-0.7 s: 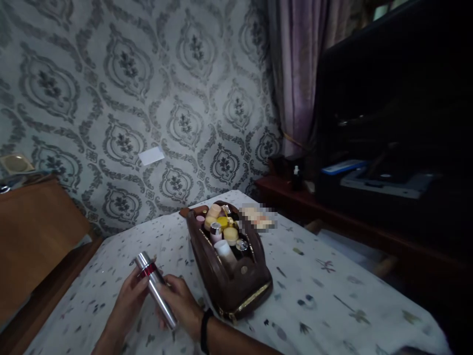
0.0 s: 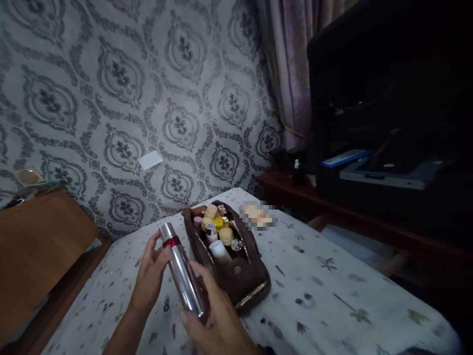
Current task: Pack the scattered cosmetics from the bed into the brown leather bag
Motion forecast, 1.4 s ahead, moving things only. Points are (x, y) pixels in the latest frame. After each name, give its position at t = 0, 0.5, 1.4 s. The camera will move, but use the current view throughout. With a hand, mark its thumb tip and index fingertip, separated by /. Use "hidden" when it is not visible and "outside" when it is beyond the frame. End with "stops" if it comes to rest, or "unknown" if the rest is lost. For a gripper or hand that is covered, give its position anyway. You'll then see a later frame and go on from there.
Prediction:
silver cosmetic bottle with red band: (182, 270) (228, 234) (223, 228)
left hand: (170, 242)/(165, 229) (188, 242)/(190, 227) (189, 244)/(190, 227)
right hand: (184, 317)/(187, 262) (228, 253)/(232, 228) (221, 239)/(226, 219)

